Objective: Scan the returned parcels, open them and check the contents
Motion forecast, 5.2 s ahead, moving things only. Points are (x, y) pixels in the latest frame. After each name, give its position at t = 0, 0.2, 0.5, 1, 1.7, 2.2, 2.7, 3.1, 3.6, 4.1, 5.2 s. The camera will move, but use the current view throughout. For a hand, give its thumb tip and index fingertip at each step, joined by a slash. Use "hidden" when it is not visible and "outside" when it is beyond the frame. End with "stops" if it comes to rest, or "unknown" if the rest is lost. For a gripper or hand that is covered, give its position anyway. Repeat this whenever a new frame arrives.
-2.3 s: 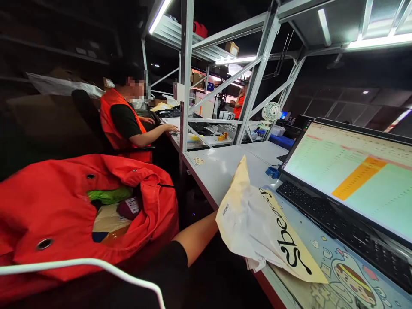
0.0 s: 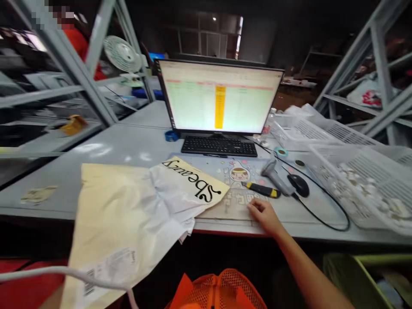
white and cream Sbeauty bag: hidden hidden hidden (150, 199) (191, 206) (189, 212) (148, 128) (153, 126) (133, 124) (175, 157) (158, 173)
white and cream Sbeauty bag: hidden hidden hidden (185, 224) (185, 224) (185, 224) (185, 224) (185, 224) (206, 231) (198, 225) (182, 241)
right hand: (246, 203)/(252, 211) (248, 202)/(253, 211) (249, 200)/(255, 210) (251, 200)/(253, 208) (268, 179)/(275, 169) (269, 179)/(276, 170) (268, 178)/(275, 171) (225, 226)/(217, 202) (241, 170)/(235, 174) (210, 175)/(209, 176) (242, 164)/(246, 156)

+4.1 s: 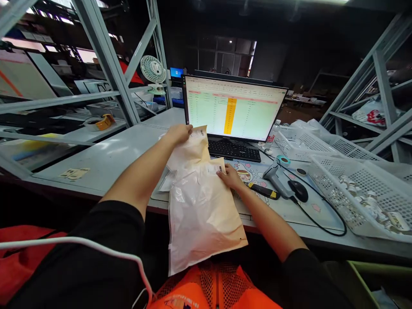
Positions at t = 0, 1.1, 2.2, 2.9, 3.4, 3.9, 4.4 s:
white and cream Sbeauty bag: (190, 153) (174, 164) (174, 164) (174, 164) (174, 164) (174, 164) hidden
white and cream Sbeauty bag: (203, 215) (188, 226) (187, 226) (179, 243) (183, 239) (186, 213) (189, 198)
gray barcode scanner: (277, 180) (277, 180) (234, 169) (237, 156) (239, 159) (270, 171) (275, 178)
left hand: (193, 133)/(192, 133) (210, 183)/(203, 172) (210, 179)/(202, 164) (213, 201)/(212, 186) (211, 194)/(212, 187) (205, 162)/(203, 165) (196, 160)/(194, 155)
right hand: (218, 172)/(217, 173) (247, 165)/(251, 159) (239, 179)/(239, 177) (239, 167)/(240, 166) (240, 167)/(244, 167) (269, 179)/(274, 173) (238, 160)/(242, 154)

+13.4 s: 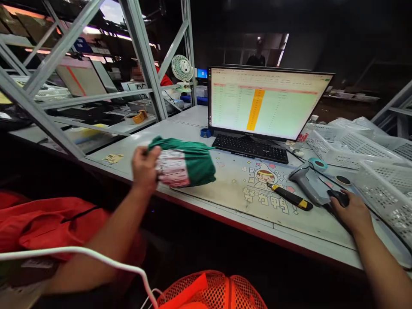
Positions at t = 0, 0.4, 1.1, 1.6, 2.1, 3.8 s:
gray barcode scanner: (308, 185) (308, 185) (303, 179) (298, 181) (297, 172) (309, 180)
green plastic parcel with label: hidden (236, 183) (242, 187) (241, 185) (227, 182) (220, 179)
right hand: (330, 196)/(338, 191) (337, 192)/(341, 187) (300, 188)/(308, 181) (300, 192)/(312, 199) (293, 178)/(300, 184) (262, 164)/(269, 153)

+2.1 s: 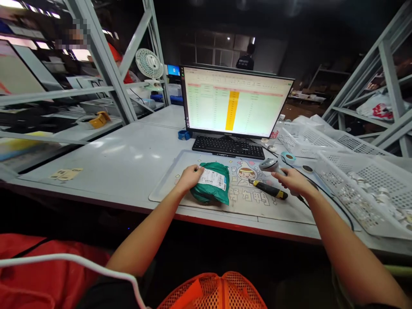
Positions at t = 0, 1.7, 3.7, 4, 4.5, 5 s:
gray barcode scanner: (273, 167) (281, 175) stops
green plastic parcel with label: (211, 183) (203, 181) (203, 172) stops
yellow and black utility knife: (269, 190) (269, 190) (200, 174) (204, 175) (207, 174) (215, 173)
right hand: (271, 173)/(276, 177) (243, 162)/(248, 151) (209, 177)/(206, 169) (212, 177)/(209, 170) (214, 177)/(211, 170) (225, 172)/(223, 172)

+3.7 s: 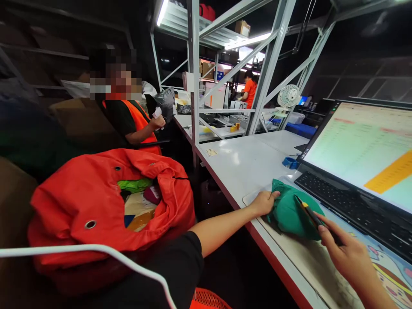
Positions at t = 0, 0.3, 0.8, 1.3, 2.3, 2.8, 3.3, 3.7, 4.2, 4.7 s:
green plastic parcel with label: (295, 212) (296, 212) (295, 211) (293, 210) (283, 226) (280, 243) (287, 234) (297, 242) (292, 253) (318, 282)
yellow and black utility knife: (317, 220) (318, 224) (320, 224) (332, 231) (400, 281) stops
round white and pink Sbeauty case: hidden hidden hidden hidden hidden hidden (318, 241) (327, 249) (317, 257) (312, 270)
left hand: (281, 190)/(270, 203) (282, 191)/(270, 204) (282, 191)/(269, 204) (283, 190)/(269, 202) (295, 207)/(282, 209) (316, 244)/(312, 245) (331, 256)/(313, 257) (339, 266)/(317, 266) (321, 279)/(308, 284) (286, 248)/(281, 241)
right hand: (320, 229)/(315, 216) (321, 233)/(316, 219) (325, 234)/(319, 221) (348, 243)/(339, 239) (327, 228)/(321, 218) (316, 231)/(312, 232) (331, 228)/(325, 228) (336, 233)/(332, 225) (317, 233)/(313, 230) (320, 236)/(316, 240)

